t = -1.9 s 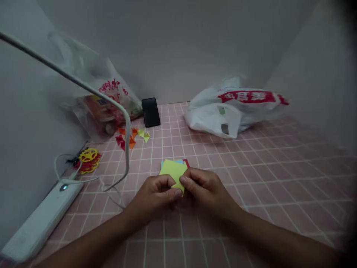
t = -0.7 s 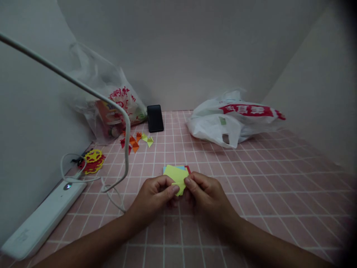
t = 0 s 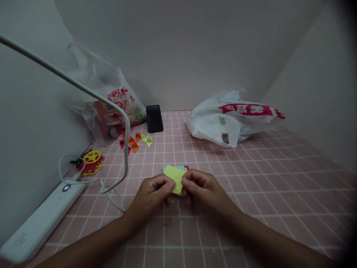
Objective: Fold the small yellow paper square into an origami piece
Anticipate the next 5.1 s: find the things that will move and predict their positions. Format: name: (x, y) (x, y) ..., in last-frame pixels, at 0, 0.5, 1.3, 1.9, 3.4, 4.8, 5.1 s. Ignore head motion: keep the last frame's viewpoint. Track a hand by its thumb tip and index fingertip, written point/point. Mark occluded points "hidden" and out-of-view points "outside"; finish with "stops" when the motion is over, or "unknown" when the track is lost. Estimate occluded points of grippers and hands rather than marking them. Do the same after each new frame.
left hand: (175, 182)/(174, 195) (177, 183)/(174, 193) (176, 180)/(173, 188) (177, 181)/(173, 189) (175, 186)/(175, 184) (175, 185)/(173, 185) (175, 186)/(172, 187)
right hand: (181, 179)/(185, 188) (179, 182)/(186, 191) (178, 183)/(180, 191) (177, 187)/(182, 191) (181, 182)/(183, 190) (180, 182)/(181, 191) (179, 186)/(182, 193)

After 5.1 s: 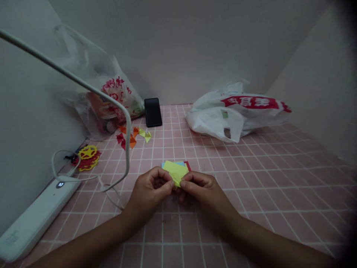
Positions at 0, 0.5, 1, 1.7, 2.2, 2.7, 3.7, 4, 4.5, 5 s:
left hand: (174, 183)/(171, 183) (175, 182)/(174, 183) (174, 182)/(172, 185) (173, 181)/(169, 184) (174, 178)/(170, 180) (174, 176)/(168, 172) (175, 177)/(171, 169) (177, 179)/(172, 187) (180, 184)/(174, 186) (175, 177)/(176, 185)
right hand: (179, 182)/(182, 190) (178, 181)/(181, 189) (179, 184)/(182, 193) (179, 180)/(179, 193) (177, 185)/(182, 191) (178, 182)/(184, 188) (177, 184)/(184, 190) (176, 185)/(182, 191) (181, 175)/(185, 185) (180, 180)/(183, 187)

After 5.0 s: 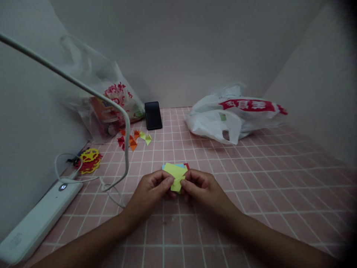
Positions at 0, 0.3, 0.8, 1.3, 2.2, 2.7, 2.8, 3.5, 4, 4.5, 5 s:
left hand: (176, 178)/(176, 186) (178, 182)/(174, 189) (175, 180)/(173, 186) (176, 180)/(172, 184) (176, 181)/(172, 180) (175, 183)/(172, 179) (175, 183)/(172, 178) (176, 184)/(173, 182) (175, 183)/(173, 182) (175, 183)/(173, 183) (176, 185)/(175, 187)
right hand: (180, 182)/(184, 188) (180, 181)/(185, 188) (178, 183)/(181, 188) (178, 180)/(180, 188) (178, 185)/(181, 188) (178, 186)/(183, 189) (177, 186)/(182, 189) (179, 186)/(184, 192) (182, 186)/(184, 192) (181, 185)/(185, 192) (183, 189)/(185, 196)

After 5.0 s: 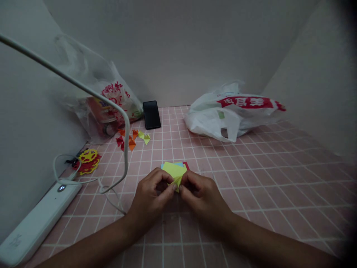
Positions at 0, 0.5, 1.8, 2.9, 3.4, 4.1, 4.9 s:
left hand: (174, 184)/(173, 186) (176, 187)/(178, 190) (174, 180)/(175, 183) (177, 181)/(172, 189) (181, 192)/(176, 199) (179, 184)/(176, 195) (177, 184)/(176, 197)
right hand: (182, 187)/(184, 195) (180, 188)/(184, 196) (178, 187)/(182, 197) (175, 185)/(181, 194) (178, 184)/(184, 191) (182, 178)/(185, 188) (181, 178)/(186, 195)

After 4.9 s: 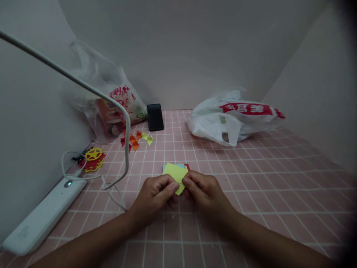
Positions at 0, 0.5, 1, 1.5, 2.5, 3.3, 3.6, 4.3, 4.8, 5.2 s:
left hand: (179, 183)/(177, 196) (177, 183)/(173, 195) (181, 186)/(176, 195) (183, 189)/(180, 199) (179, 182)/(174, 183) (179, 184)/(178, 185) (179, 186)/(179, 186) (174, 185)/(174, 189) stops
right hand: (183, 178)/(187, 195) (182, 177)/(188, 195) (181, 181)/(187, 194) (183, 175)/(189, 190) (178, 178)/(182, 184) (181, 185)/(180, 187) (182, 181)/(182, 186) (177, 187)/(178, 187) (179, 186)/(181, 193) (177, 184)/(180, 188)

